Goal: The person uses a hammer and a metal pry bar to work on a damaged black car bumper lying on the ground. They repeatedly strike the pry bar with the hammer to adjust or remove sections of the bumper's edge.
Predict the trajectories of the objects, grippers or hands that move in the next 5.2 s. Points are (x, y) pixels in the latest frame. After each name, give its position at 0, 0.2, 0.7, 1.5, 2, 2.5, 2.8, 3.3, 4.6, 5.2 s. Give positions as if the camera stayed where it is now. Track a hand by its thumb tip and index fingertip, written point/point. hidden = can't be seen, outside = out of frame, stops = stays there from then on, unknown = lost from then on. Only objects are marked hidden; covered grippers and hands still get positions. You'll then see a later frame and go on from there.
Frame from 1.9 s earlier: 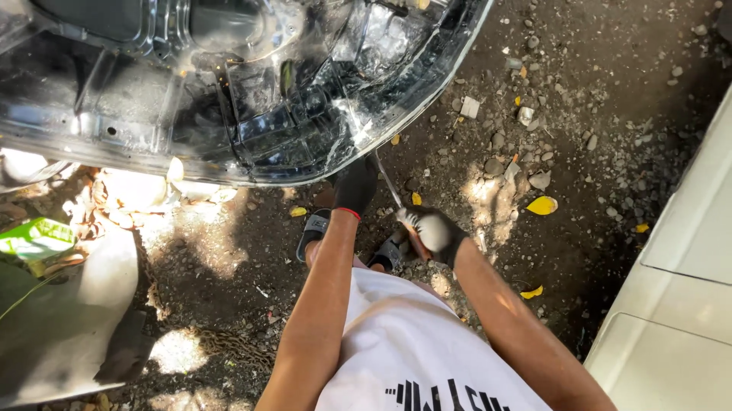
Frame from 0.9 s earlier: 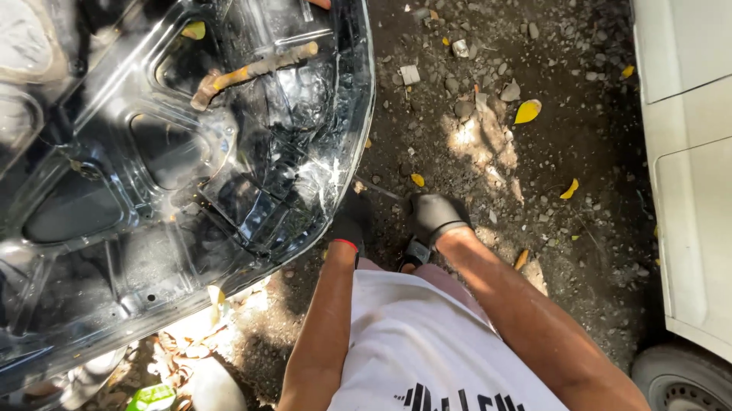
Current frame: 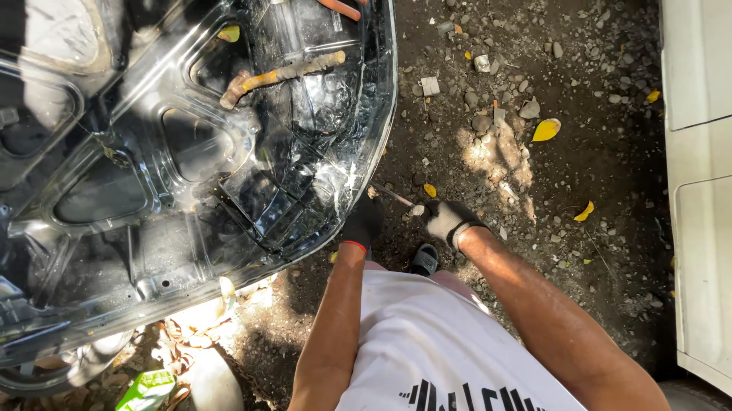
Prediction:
screwdriver-like pry tool with orange handle: (411, 204) (411, 203) (415, 210) (416, 163) (411, 157) (422, 202) (409, 210) (414, 219) stops
left hand: (379, 197)/(364, 180) (380, 197)/(365, 184) (384, 198)/(366, 182) (382, 199)/(363, 179) (382, 198)/(367, 182) (380, 198)/(369, 183) (373, 199)/(360, 184) (381, 205)/(367, 185) (382, 206)/(365, 196) (378, 210)/(356, 198)
right hand: (418, 213)/(429, 216) (414, 209)/(420, 213) (432, 229)/(429, 225) (388, 168)/(399, 180) (383, 160)/(385, 171) (435, 218)/(426, 201) (406, 225)/(398, 199) (416, 226)/(415, 222) (422, 228)/(421, 230) (416, 231)/(418, 228)

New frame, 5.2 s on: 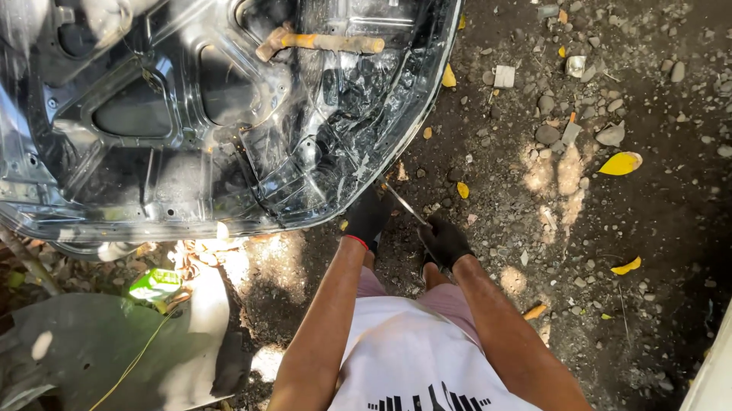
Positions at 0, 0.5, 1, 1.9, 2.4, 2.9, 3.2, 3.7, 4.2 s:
screwdriver-like pry tool with orange handle: (420, 218) (417, 217) (418, 225) (416, 223) (411, 223) (416, 220) (403, 213) (404, 218) (415, 221)
left hand: (390, 195)/(374, 176) (388, 201)/(377, 188) (393, 202)/(376, 175) (386, 199)/(376, 177) (385, 203)/(382, 192) (388, 194)/(376, 168) (385, 196)/(378, 172) (388, 198)/(373, 170) (383, 194)/(369, 178)
right hand: (420, 229)/(425, 225) (418, 224)/(420, 224) (418, 236)/(419, 238) (414, 235)/(416, 242) (414, 236)/(422, 246) (418, 222)/(413, 235) (405, 210)/(390, 212) (405, 211)/(394, 213) (422, 227)/(406, 225)

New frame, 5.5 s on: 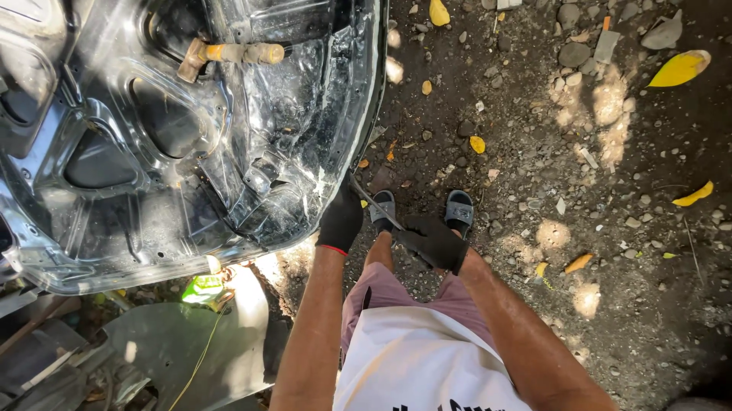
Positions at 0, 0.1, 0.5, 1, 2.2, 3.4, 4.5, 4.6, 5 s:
screwdriver-like pry tool with orange handle: (395, 224) (394, 223) (390, 221) (393, 215) (395, 218) (398, 205) (384, 230) (384, 230) (395, 226)
right hand: (398, 235)/(407, 246) (398, 235)/(406, 246) (395, 234)/(396, 230) (398, 230)/(399, 233) (401, 229)/(407, 230) (403, 212)/(411, 218) (387, 231)/(385, 244) (386, 232)/(378, 245) (392, 221)/(376, 226)

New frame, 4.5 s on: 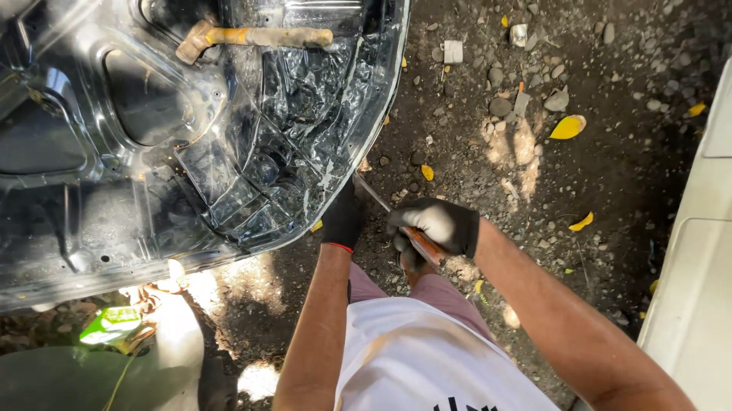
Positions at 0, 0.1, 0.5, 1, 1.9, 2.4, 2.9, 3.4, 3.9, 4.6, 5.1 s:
screwdriver-like pry tool with orange handle: (397, 219) (399, 219) (414, 212) (391, 224) (399, 228) (411, 215) (398, 226) (391, 218) (391, 217) (391, 225) (393, 218)
right hand: (401, 219)/(397, 234) (401, 220)/(393, 234) (412, 207)/(392, 214) (387, 236)/(396, 247) (398, 231)/(397, 239) (410, 214)/(404, 225) (400, 226)/(386, 234) (393, 216)/(388, 227) (397, 218)/(386, 221) (383, 235)/(385, 243) (392, 234)/(396, 239)

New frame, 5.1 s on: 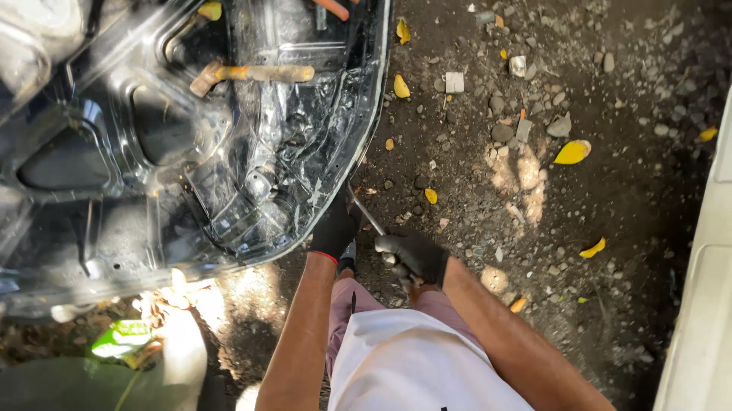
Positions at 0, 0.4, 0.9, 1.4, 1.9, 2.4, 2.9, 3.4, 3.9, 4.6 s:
screwdriver-like pry tool with orange handle: (381, 232) (377, 219) (388, 225) (382, 222) (384, 227) (373, 248) (370, 255) (368, 252) (407, 293) (390, 245)
left hand: (358, 209)/(343, 180) (373, 228)/(366, 214) (346, 196)/(348, 181) (337, 191)/(342, 179) (341, 181)/(356, 172) (365, 188)/(368, 190) (372, 207)/(374, 207) (373, 204)/(382, 225) (411, 249)/(419, 264) (368, 214)/(386, 215)
right hand: (379, 246)/(383, 252) (382, 229)/(388, 243) (389, 238)/(394, 230) (386, 231)/(389, 222) (378, 240)/(376, 245) (370, 248)/(373, 261) (367, 262)/(362, 270) (367, 259)/(363, 263) (401, 302)/(396, 302) (392, 256)/(389, 269)

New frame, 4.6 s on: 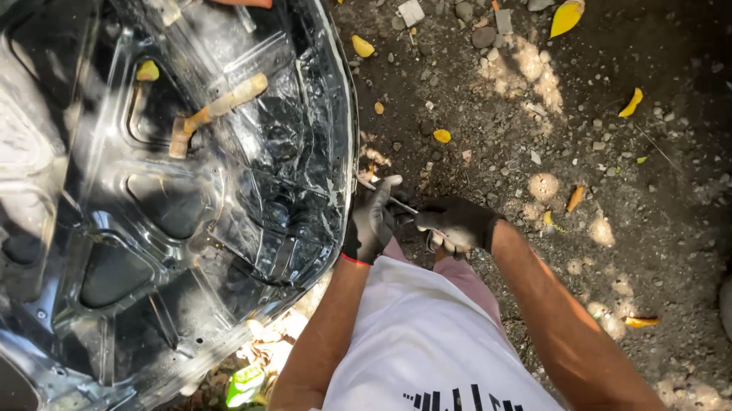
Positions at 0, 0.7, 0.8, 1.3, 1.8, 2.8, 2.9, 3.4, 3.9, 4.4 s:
screwdriver-like pry tool with orange handle: (414, 212) (409, 211) (410, 221) (411, 215) (404, 201) (398, 232) (395, 229) (407, 223) (405, 213) (396, 231)
left hand: (380, 193)/(398, 184) (381, 189)/(404, 194) (377, 190)/(402, 195) (386, 191)/(407, 194) (379, 184)/(405, 178) (400, 229)/(388, 201) (398, 224)/(392, 202) (407, 209)/(410, 196) (403, 188)/(407, 197) (403, 213)/(418, 211)
right hand: (420, 223)/(424, 235) (418, 220)/(422, 231) (416, 225)/(420, 240) (414, 226)/(411, 226) (410, 213)/(419, 207) (396, 242)/(394, 226) (389, 245)/(384, 231) (405, 227)/(405, 237) (411, 214)/(408, 228) (394, 237)/(392, 242)

